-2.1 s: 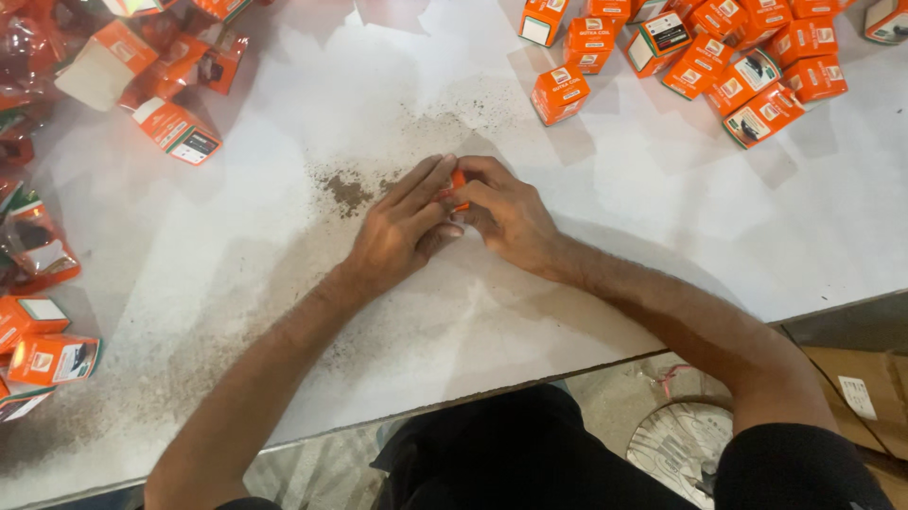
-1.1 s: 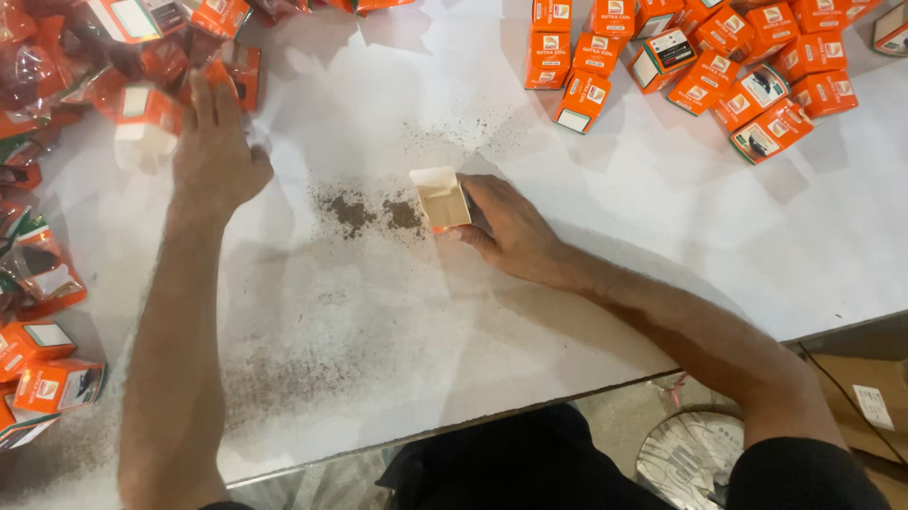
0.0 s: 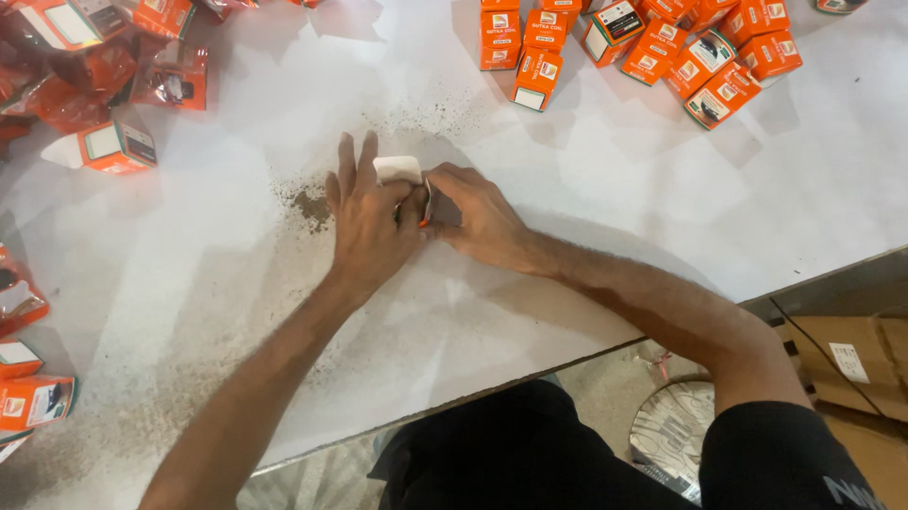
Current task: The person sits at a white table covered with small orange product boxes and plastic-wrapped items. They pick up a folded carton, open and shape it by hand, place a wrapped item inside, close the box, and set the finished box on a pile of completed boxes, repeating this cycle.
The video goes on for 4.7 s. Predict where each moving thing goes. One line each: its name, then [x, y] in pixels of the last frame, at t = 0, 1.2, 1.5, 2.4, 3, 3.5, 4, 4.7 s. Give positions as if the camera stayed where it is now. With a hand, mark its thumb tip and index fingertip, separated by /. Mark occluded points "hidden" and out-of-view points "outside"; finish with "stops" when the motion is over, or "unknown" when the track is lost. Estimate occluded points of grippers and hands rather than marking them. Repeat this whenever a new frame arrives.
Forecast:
small orange carton: [407, 194] [404, 205] [410, 204] [415, 208] [412, 209] [415, 206] [487, 71] [487, 71]
small orange carton: [116, 146] [116, 146] [116, 146] [116, 146] [116, 146] [116, 146] [118, 121] [393, 180]
orange plastic-wrapped item: [176, 78] [176, 78] [176, 78] [176, 78] [176, 78] [176, 78] [176, 78] [214, 112]
left hand: [417, 200]/[417, 192] [403, 208]/[403, 174] [412, 224]/[405, 205] [415, 232]/[406, 216] [392, 230]/[404, 218] [405, 244]/[420, 221] [159, 138]/[114, 84] [244, 139]/[226, 89]
right hand: [425, 233]/[420, 184] [425, 227]/[422, 190] [424, 227]/[430, 187] [425, 228]/[414, 204] [423, 228]/[419, 198] [426, 231]/[416, 210] [423, 201]/[416, 140] [421, 222]/[409, 167]

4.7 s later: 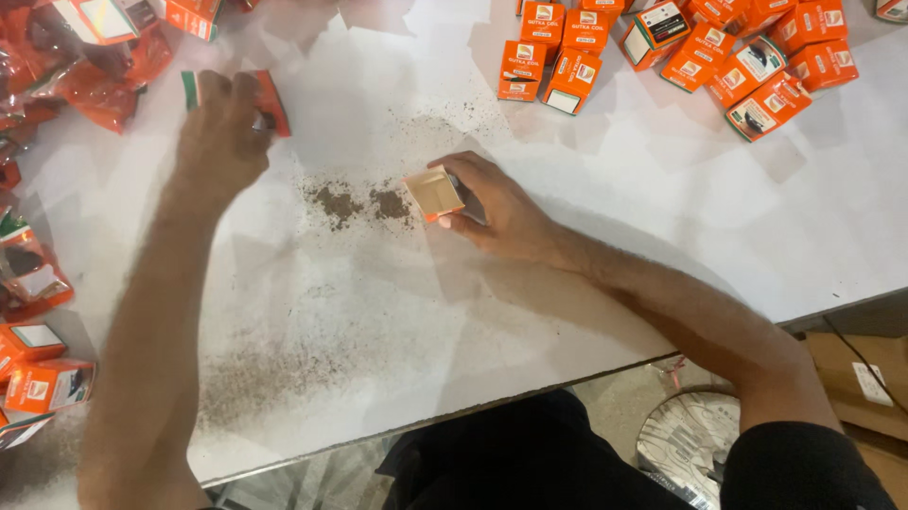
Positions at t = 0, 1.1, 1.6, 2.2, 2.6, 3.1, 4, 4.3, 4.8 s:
small orange carton: [436, 195] [443, 202] [433, 204] [439, 212] [440, 214] [447, 221] hidden hidden hidden
small orange carton: [191, 14] [191, 14] [191, 14] [191, 14] [191, 14] [191, 14] [452, 177] [433, 176] [464, 202]
orange plastic-wrapped item: [241, 103] [447, 209] [432, 196] hidden hidden hidden hidden hidden hidden
orange plastic-wrapped item: [145, 57] [145, 57] [145, 57] [145, 57] [145, 57] [145, 57] [145, 57] [178, 55] [450, 218]
left hand: [268, 131]/[253, 79] [437, 219]/[431, 202] [428, 199]/[426, 192] [435, 205]/[435, 186] [445, 229]/[436, 208] [452, 247]/[439, 229] [317, 122]/[319, 75] [202, 87]/[172, 17] [434, 221]/[428, 198]
right hand: [444, 224]/[435, 167] [450, 238]/[446, 183] [455, 237]/[442, 186] [449, 235]/[462, 196] [451, 234]/[464, 192] [447, 237]/[432, 170] [442, 204]/[437, 148] [440, 209]/[436, 139] [454, 226]/[443, 179]

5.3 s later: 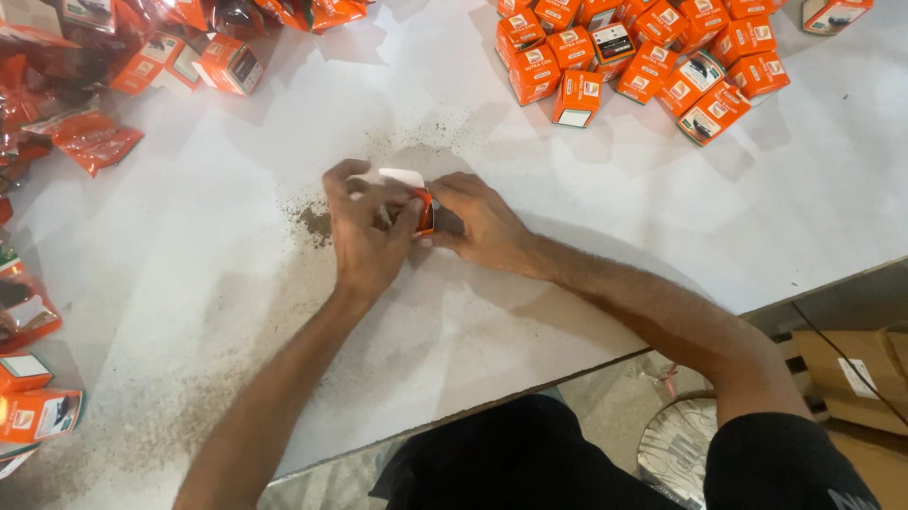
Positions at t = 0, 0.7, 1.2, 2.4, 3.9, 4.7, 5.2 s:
small orange carton: [411, 207] [409, 208] [415, 211] [457, 48] stops
small orange carton: hidden hidden hidden [434, 157] [399, 208] [405, 222] [413, 220]
orange plastic-wrapped item: hidden hidden hidden outside [405, 214] hidden hidden
left hand: [411, 211]/[400, 199] [399, 197]/[396, 198] [418, 231]/[409, 212] [368, 23]/outside [399, 203]/[394, 186] [416, 247]/[401, 213] [409, 246]/[407, 232]
right hand: [423, 245]/[418, 190] [428, 239]/[414, 201] [422, 233]/[430, 191] [433, 194]/[445, 122] [418, 246]/[416, 190] [420, 241]/[429, 196] [419, 241]/[414, 218]

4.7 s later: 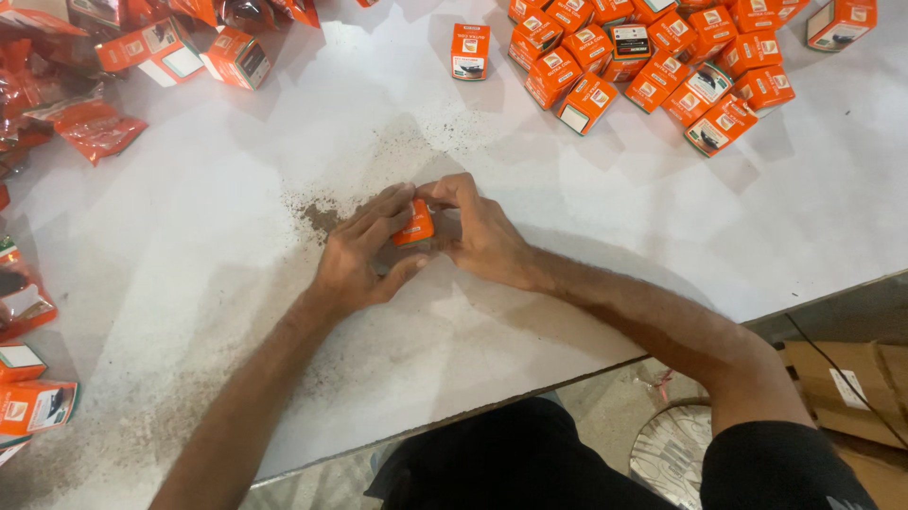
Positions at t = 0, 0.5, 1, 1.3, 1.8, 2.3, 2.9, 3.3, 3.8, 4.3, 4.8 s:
small orange carton: [413, 222] [419, 220] [406, 185] [487, 35] [509, 26] stops
small orange carton: [237, 58] [237, 58] [237, 58] [245, 52] [418, 111] [414, 162] [422, 210] [420, 218] [410, 218] [419, 222] [423, 220]
orange plastic-wrapped item: hidden hidden hidden hidden outside [323, 143] [420, 223] [419, 218] [410, 218] hidden hidden
left hand: [422, 248]/[409, 214] [415, 247]/[414, 233] [365, 202]/[366, 173] [285, 55]/[232, 15] [313, 6]/outside [343, 153]/[353, 123] [411, 240]/[415, 216] [412, 229]/[407, 205] [406, 223]/[410, 203] [411, 221]/[413, 197] [422, 238]/[418, 224]
right hand: [425, 242]/[437, 197] [425, 243]/[421, 219] [426, 203]/[421, 186] [468, 56]/[475, 27] [422, 144]/[430, 97] [423, 194]/[428, 146] [430, 252]/[421, 208] [434, 254]/[420, 200] [435, 246]/[412, 205] [430, 245]/[422, 211] [431, 241]/[434, 212]

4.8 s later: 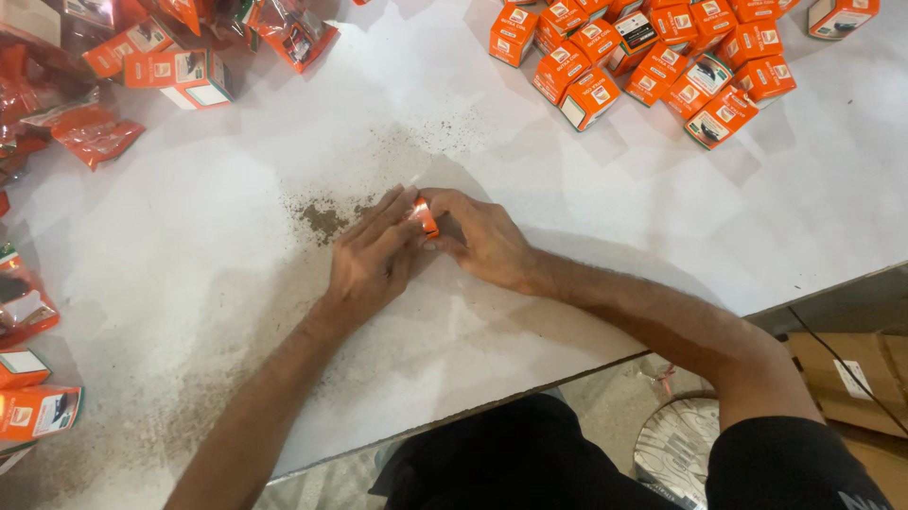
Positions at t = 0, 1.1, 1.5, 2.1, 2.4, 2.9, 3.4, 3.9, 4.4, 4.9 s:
small orange carton: [423, 218] [518, 63] stops
small orange carton: [177, 74] [407, 161] [424, 157] [415, 195] [417, 191] [412, 198] [409, 198] [418, 209] [419, 209] [424, 214]
orange plastic-wrapped item: [294, 31] [294, 31] [291, 52] [350, 189] [420, 199] [412, 204] [404, 201] hidden hidden hidden
left hand: [422, 237]/[418, 223] [408, 152]/[389, 121] [326, 77]/[340, 60] [357, 210]/[346, 178] [414, 215]/[420, 191] [418, 199]/[415, 185] [405, 214]/[414, 199] [408, 209]/[410, 185] [415, 230]/[412, 216] [425, 242]/[413, 212]
right hand: [431, 240]/[433, 210] [429, 192]/[418, 138] [438, 197]/[444, 138] [430, 231]/[429, 180] [429, 235]/[429, 191] [427, 237]/[427, 184] [435, 232]/[417, 188] [432, 230]/[434, 195] [435, 231]/[425, 200] [436, 232]/[426, 215]

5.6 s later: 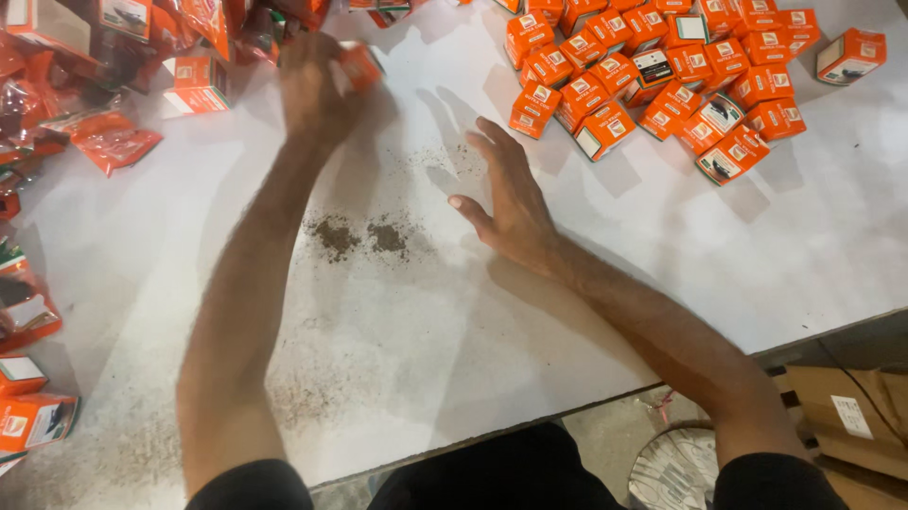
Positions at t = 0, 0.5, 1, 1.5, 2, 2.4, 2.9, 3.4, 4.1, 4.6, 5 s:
small orange carton: [355, 68] [445, 178] [432, 212] [427, 220] [423, 219] [425, 220] [434, 227] [432, 228] [481, 109] stops
small orange carton: [194, 84] [194, 84] [194, 84] [194, 84] [194, 84] [194, 84] [194, 84] [194, 84] [228, 84] [429, 194] [438, 217]
orange plastic-wrapped item: hidden [287, 30] [370, 209] [434, 231] [416, 216] hidden hidden hidden hidden hidden hidden
orange plastic-wrapped item: hidden [258, 24] [292, 170] [292, 170] [292, 170] [292, 170] [292, 170] [292, 170] [292, 170] [288, 167] [394, 228]
left hand: [369, 64]/[346, 26] [311, 69]/[305, 23] [383, 223]/[345, 201] [422, 226]/[419, 205] [419, 215]/[424, 203] [414, 213]/[417, 204] [428, 243]/[428, 226] [425, 254]/[419, 237] [244, 61]/[207, 61] [287, 202]/[326, 169] [409, 240]/[380, 209]
right hand: [451, 201]/[475, 132] [450, 212]/[452, 158] [438, 250]/[440, 200] [431, 255]/[438, 205] [439, 251]/[434, 211] [437, 252]/[434, 219] [436, 249]/[440, 215] [436, 249]/[439, 221] [438, 217]/[451, 162] [439, 224]/[445, 171] [438, 252]/[443, 205]

